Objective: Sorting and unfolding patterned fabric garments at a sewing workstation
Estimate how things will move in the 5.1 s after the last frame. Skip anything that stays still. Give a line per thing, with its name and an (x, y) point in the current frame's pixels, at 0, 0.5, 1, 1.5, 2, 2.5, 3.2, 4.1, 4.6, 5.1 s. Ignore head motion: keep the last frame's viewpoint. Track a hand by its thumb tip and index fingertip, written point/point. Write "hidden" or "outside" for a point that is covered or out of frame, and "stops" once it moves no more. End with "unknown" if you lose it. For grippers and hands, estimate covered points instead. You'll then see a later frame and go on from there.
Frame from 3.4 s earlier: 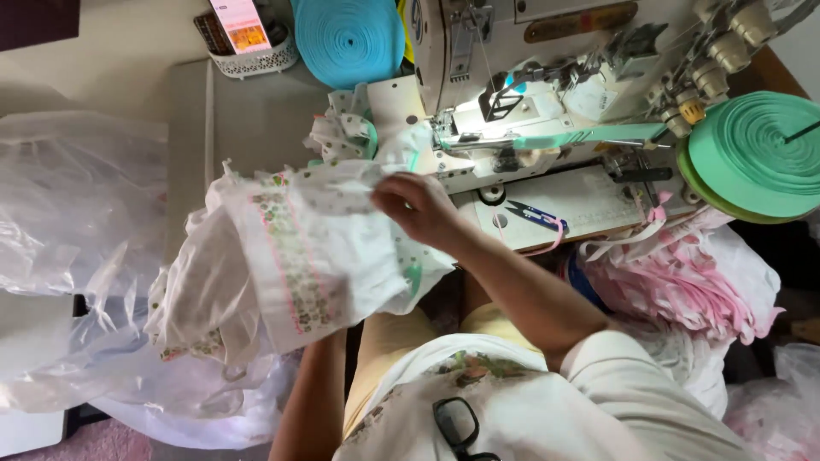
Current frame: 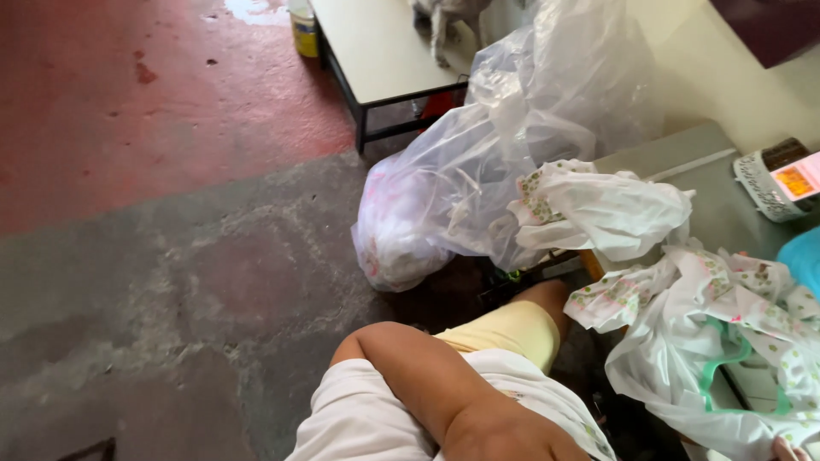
white floral garment with green trim: hidden hidden hidden (762, 389) (752, 391) (754, 395) outside (814, 329) (796, 303) outside
white green-dotted floral garment: (612, 297) (612, 297) (612, 297) (612, 297) (612, 297) (612, 297) (612, 297) (612, 297) (641, 303) (633, 307)
left hand: (367, 399)/(386, 406) outside outside outside (725, 454)/(738, 455) (763, 412)/(800, 398) (792, 437)/outside (777, 331)/(811, 334) (636, 295)/(656, 281) (637, 286)/(645, 286)

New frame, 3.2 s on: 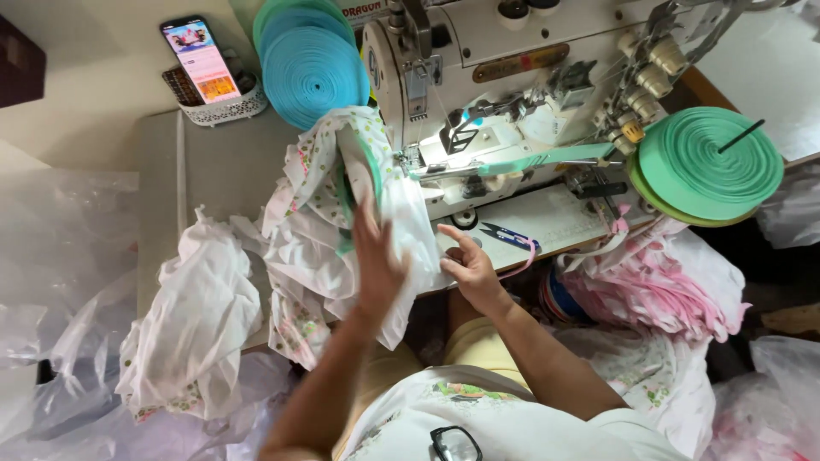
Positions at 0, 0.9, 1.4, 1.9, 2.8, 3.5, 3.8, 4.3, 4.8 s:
white floral garment with green trim: (359, 218) (330, 163) (311, 157) (303, 164) stops
white green-dotted floral garment: (295, 320) (295, 320) (295, 294) (303, 294) (339, 296) (373, 280) (352, 266) (387, 268) (415, 263)
left hand: (409, 237)/(390, 218) (339, 176)/(344, 150) (289, 294)/(276, 271) (282, 283)/(286, 272) (341, 266)/(336, 254) (283, 231)/(283, 222) (346, 182)/(346, 179) (389, 198)/(400, 184) (418, 204)/(413, 179)
right hand: (443, 262)/(442, 226) (378, 232)/(371, 215) (295, 186)/(285, 163) (376, 257)/(367, 250) (359, 272)/(352, 262) (437, 281)/(451, 273) (374, 247)/(384, 234) (411, 258)/(414, 257) (454, 259)/(452, 264)

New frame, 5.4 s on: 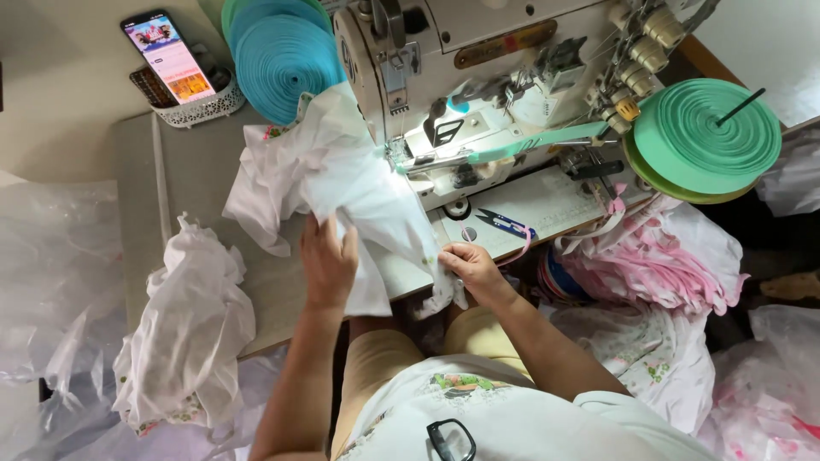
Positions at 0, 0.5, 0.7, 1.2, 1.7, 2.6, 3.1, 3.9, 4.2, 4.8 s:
white green-dotted floral garment: (382, 228) (391, 200) (407, 221) (417, 242) (417, 241) (385, 200) (378, 194) (367, 201) (371, 197) (352, 151)
left hand: (345, 231)/(339, 208) (352, 205)/(360, 216) (398, 250)/(398, 240) (403, 287)/(405, 283) (386, 280)/(394, 274) (375, 198)/(380, 181) (376, 198)/(392, 187) (410, 255)/(392, 208) (407, 251)/(386, 204) (364, 158)/(360, 134)
right hand: (439, 253)/(437, 259) (416, 218)/(418, 219) (421, 241)/(416, 240) (473, 272)/(458, 262) (419, 217)/(419, 225) (419, 226)/(419, 224) (420, 202)/(414, 224) (425, 232)/(419, 206) (436, 256)/(434, 228) (402, 194)/(393, 183)

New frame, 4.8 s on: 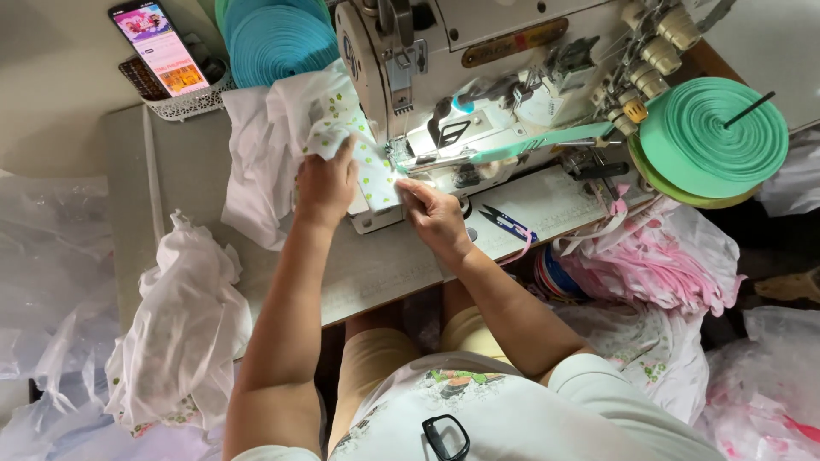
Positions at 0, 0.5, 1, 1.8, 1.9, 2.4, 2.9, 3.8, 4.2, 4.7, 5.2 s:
white green-dotted floral garment: (352, 147) (332, 137) (433, 268) (355, 315) (269, 286) (325, 252) (347, 244) (352, 219) (369, 221) (362, 214) (356, 221)
left hand: (364, 154)/(361, 129) (313, 185)/(316, 173) (368, 257)/(358, 251) (360, 286)/(359, 291) (351, 271)/(352, 272) (366, 220)/(366, 212) (374, 206)/(376, 176) (395, 239)/(397, 203) (361, 166)/(358, 142) (413, 278)/(415, 258) (395, 280)/(394, 268)
right hand: (403, 192)/(394, 181) (412, 210)/(401, 194) (499, 263)/(494, 256) (340, 289)/(361, 287) (284, 262)/(256, 231) (390, 266)/(388, 269) (425, 255)/(428, 261) (448, 231)/(447, 235) (425, 238)/(428, 248) (410, 224)/(406, 212) (432, 236)/(433, 221)

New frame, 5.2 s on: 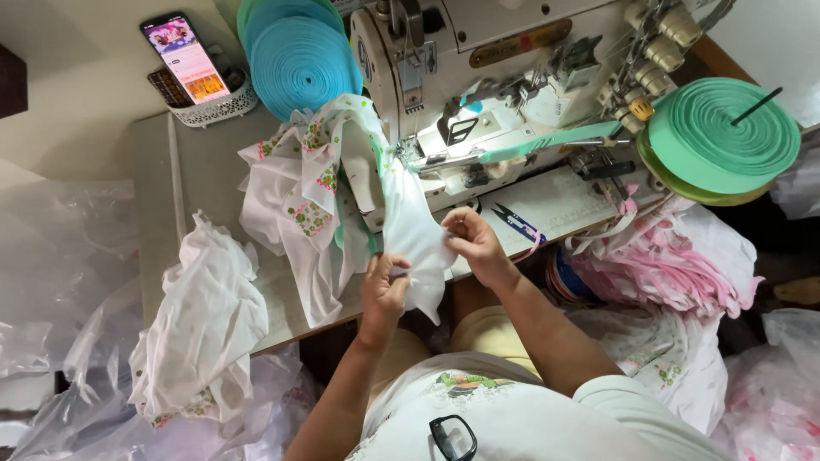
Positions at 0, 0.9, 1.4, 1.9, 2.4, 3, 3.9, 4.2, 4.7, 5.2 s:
white green-dotted floral garment: (372, 218) (352, 198) (334, 194) (331, 173) (332, 168) (332, 168) (332, 168) (332, 168) (332, 168) (337, 155)
white green-dotted floral garment: hidden hidden hidden hidden hidden (183, 249) (355, 272) (367, 267) (342, 288) (331, 287)
bundle of white floral garment pieces: (201, 327) (201, 327) (182, 322) (183, 281) (201, 309) (189, 304) stops
left hand: (408, 280)/(407, 268) (344, 183)/(328, 147) (262, 340)/(246, 309) (173, 297)/(154, 274) (204, 277)/(181, 242) (183, 263)/(154, 249) (265, 268)/(294, 250) (317, 269)/(329, 247) (306, 253)/(305, 243) (292, 241)/(297, 236)
right hand: (444, 237)/(445, 221) (456, 220)/(445, 196) (362, 304)/(341, 284) (299, 243)/(289, 219) (315, 261)/(306, 250) (324, 265)/(318, 260) (341, 221)/(354, 236) (384, 213)/(388, 222) (390, 243)/(386, 202) (344, 221)/(350, 201)

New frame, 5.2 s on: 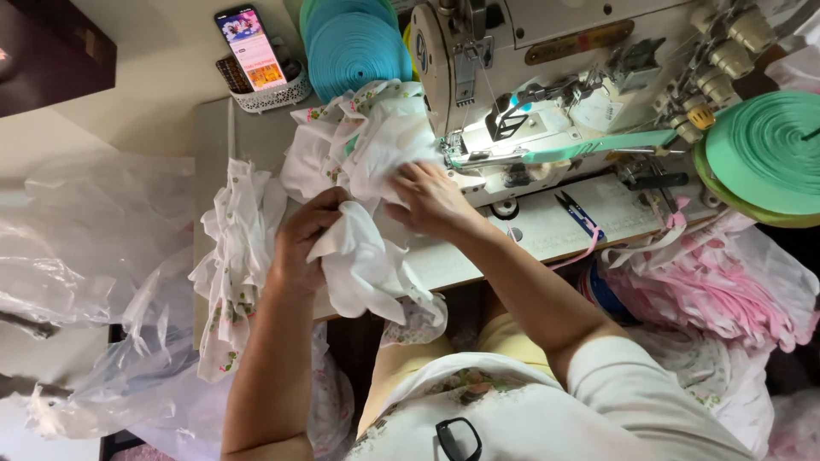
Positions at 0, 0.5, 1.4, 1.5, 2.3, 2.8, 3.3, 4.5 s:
white green-dotted floral garment: (388, 143) (390, 124) stops
white green-dotted floral garment: (369, 269) (383, 234) (427, 255) (429, 257) (439, 258) (433, 236) (443, 205) (449, 234)
left hand: (338, 221)/(343, 217) (368, 184)/(375, 178) (425, 172)/(426, 162) (419, 172)/(420, 157) (449, 206)/(447, 175) (426, 257)/(425, 226) (402, 152)/(384, 124) (435, 283)/(446, 281)
right hand: (385, 209)/(393, 190) (404, 271)/(406, 266) (454, 277)/(451, 273) (457, 275)/(450, 268) (488, 265)/(487, 267) (483, 251)/(480, 252) (474, 234)/(475, 240) (489, 269)/(483, 268)

